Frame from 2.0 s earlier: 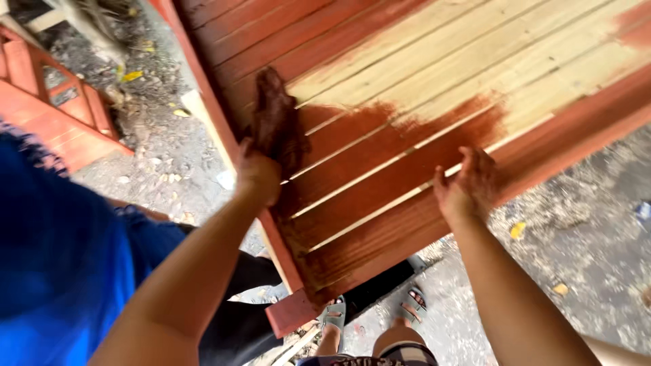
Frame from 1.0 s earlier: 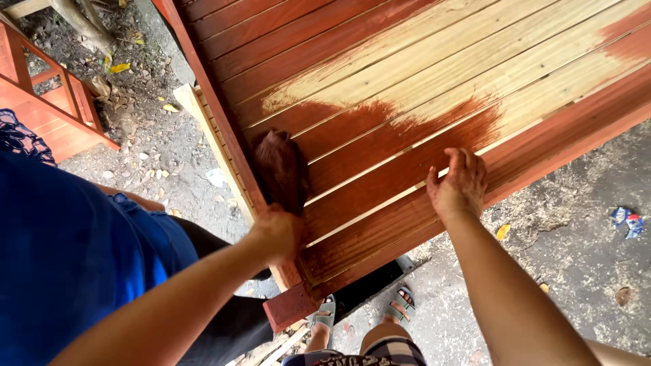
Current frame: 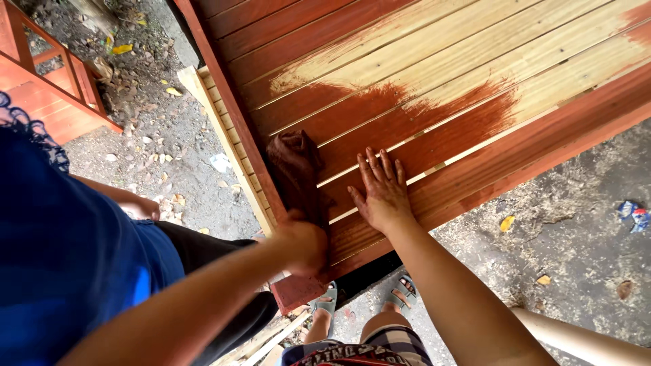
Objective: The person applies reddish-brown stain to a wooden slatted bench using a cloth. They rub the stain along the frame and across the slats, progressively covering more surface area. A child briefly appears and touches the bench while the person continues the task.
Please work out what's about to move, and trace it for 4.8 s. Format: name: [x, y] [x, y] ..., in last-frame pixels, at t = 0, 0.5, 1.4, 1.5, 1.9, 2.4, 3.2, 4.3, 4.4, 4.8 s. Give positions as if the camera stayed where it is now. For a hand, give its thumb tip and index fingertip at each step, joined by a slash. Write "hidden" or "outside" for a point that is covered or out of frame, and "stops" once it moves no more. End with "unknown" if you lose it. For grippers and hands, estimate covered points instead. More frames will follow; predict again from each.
stain-soaked dark brown cloth: [298, 178] [297, 173] [295, 176] [295, 176] [294, 174] [294, 176] [294, 177] [282, 163] [283, 168] [311, 182]
left hand: [316, 258]/[312, 253] [298, 240]/[301, 229] [314, 257]/[310, 257] [307, 251]/[303, 251] [312, 253]/[307, 249] [321, 262]/[314, 253] [338, 261]/[316, 263] [289, 237]/[288, 230] [315, 231]/[307, 229] [345, 246]/[358, 236]
right hand: [350, 188]/[361, 152] [350, 186]/[362, 151] [340, 207]/[347, 172] [340, 207]/[347, 173] [353, 195]/[363, 166] [357, 192]/[373, 164] [355, 191]/[373, 164] [372, 181]/[385, 159] [386, 179]/[398, 157] [427, 157]/[437, 138]

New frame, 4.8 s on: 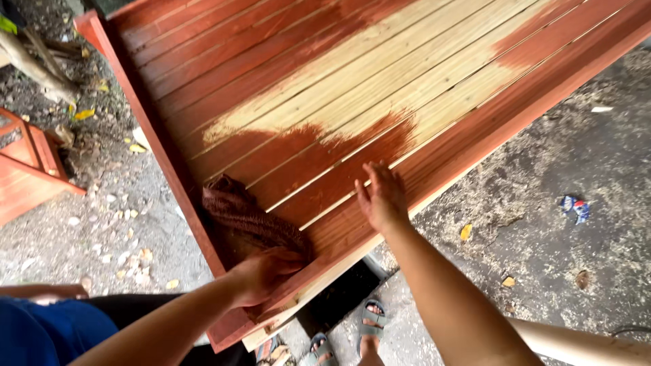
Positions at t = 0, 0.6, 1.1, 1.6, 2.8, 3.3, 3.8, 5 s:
stain-soaked dark brown cloth: [252, 220] [296, 203] [332, 184] [310, 210] [436, 112] [349, 178] [398, 144] [352, 171]
left hand: [291, 277]/[304, 265] [361, 228]/[373, 209] [353, 236]/[370, 224] [285, 286]/[306, 269] [474, 132]/[495, 106] [357, 214]/[374, 189] [423, 163]/[435, 150] [368, 196]/[373, 180]
right hand: [357, 182]/[365, 164] [363, 180]/[378, 157] [373, 177]/[396, 151] [370, 176]/[389, 151] [476, 111]/[494, 97] [473, 108]/[489, 99] [476, 110]/[491, 98] [478, 111]/[496, 97]

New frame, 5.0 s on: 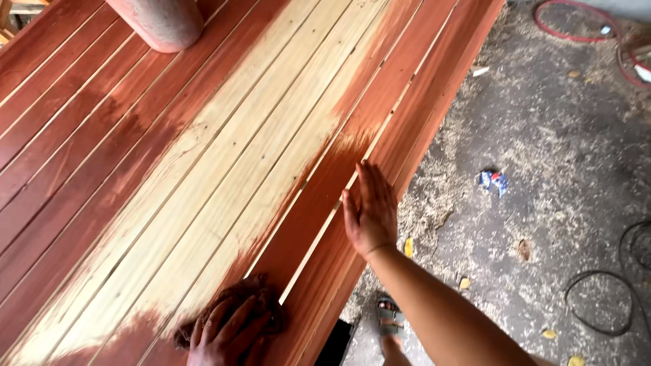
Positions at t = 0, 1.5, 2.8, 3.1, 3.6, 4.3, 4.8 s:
stain-soaked dark brown cloth: [234, 315] [280, 245] [266, 233] [197, 325] [290, 159] [237, 267] [275, 179]
left hand: [265, 335]/[265, 312] [306, 262]/[304, 229] [286, 242]/[287, 223] [220, 332]/[221, 305] [313, 160]/[316, 139] [259, 272]/[262, 252] [295, 180]/[299, 163]
right hand: [345, 191]/[360, 160] [349, 192]/[361, 163] [328, 201]/[357, 161] [330, 195]/[355, 161] [332, 201]/[351, 170] [340, 192]/[355, 165] [336, 200]/[351, 171]

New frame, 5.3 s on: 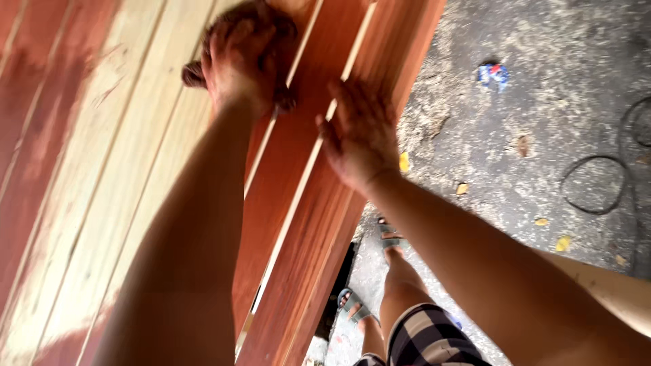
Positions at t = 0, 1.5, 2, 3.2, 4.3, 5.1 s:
stain-soaked dark brown cloth: [247, 49] [214, 102] [182, 293] [188, 144] [150, 67] [162, 252]
left hand: [272, 58]/[269, 32] [245, 107]/[231, 77] [223, 301]/[198, 263] [229, 143]/[200, 112] [193, 58]/[153, 28] [105, 251]/[79, 223]
right hand: [319, 117]/[335, 79] [329, 105]/[341, 73] [275, 127]/[282, 81] [260, 154]/[263, 108] [262, 161]/[267, 115] [264, 148]/[266, 103]

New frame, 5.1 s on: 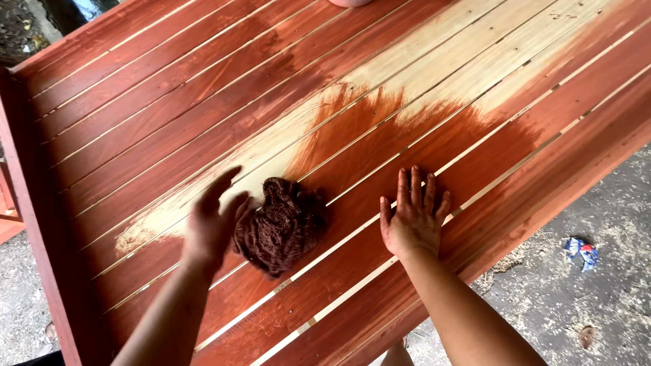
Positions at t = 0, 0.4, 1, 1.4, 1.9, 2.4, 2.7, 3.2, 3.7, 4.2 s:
stain-soaked dark brown cloth: [280, 227] [287, 195] [320, 130] [207, 244] [310, 107] [244, 152] [131, 225] [294, 120] [181, 199] [303, 150]
left hand: [253, 202]/[247, 173] [327, 210]/[327, 175] [342, 147]/[344, 126] [233, 257]/[238, 229] [342, 111]/[342, 97] [259, 167]/[260, 146] [159, 233]/[143, 214] [335, 126]/[328, 110] [206, 211]/[195, 192] [327, 159]/[318, 149]
right hand: [385, 199]/[405, 169] [385, 205]/[407, 175] [385, 205]/[407, 175] [386, 200]/[407, 170] [385, 209]/[407, 177] [393, 200]/[414, 170] stops

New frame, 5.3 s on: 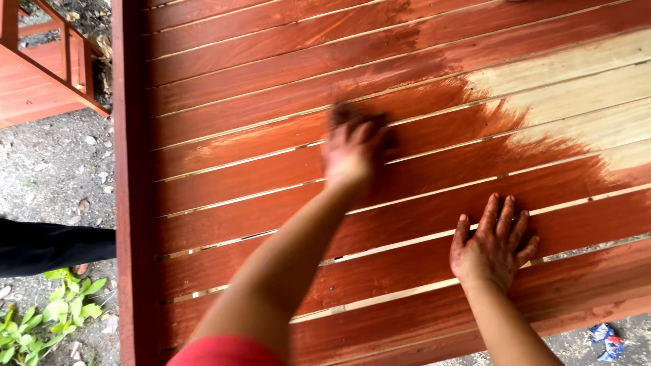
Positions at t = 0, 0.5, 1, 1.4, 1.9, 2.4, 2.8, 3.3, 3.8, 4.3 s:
stain-soaked dark brown cloth: [358, 130] [314, 124] [213, 142] [437, 80] [235, 131] [278, 110] [492, 61] [495, 202] [577, 179] outside
left hand: [387, 153]/[381, 128] [327, 145]/[320, 124] [243, 136]/[233, 127] [461, 106]/[457, 82] [252, 143]/[247, 128] [307, 118]/[292, 97] [511, 90]/[507, 70] [487, 243]/[509, 196] [586, 217]/[595, 175] outside
right hand: [462, 218]/[497, 195] [467, 217]/[502, 193] [462, 218]/[496, 195] [459, 226]/[493, 203] [458, 220]/[491, 197] [441, 222]/[477, 201] [491, 246]/[502, 214] [648, 211]/outside outside outside

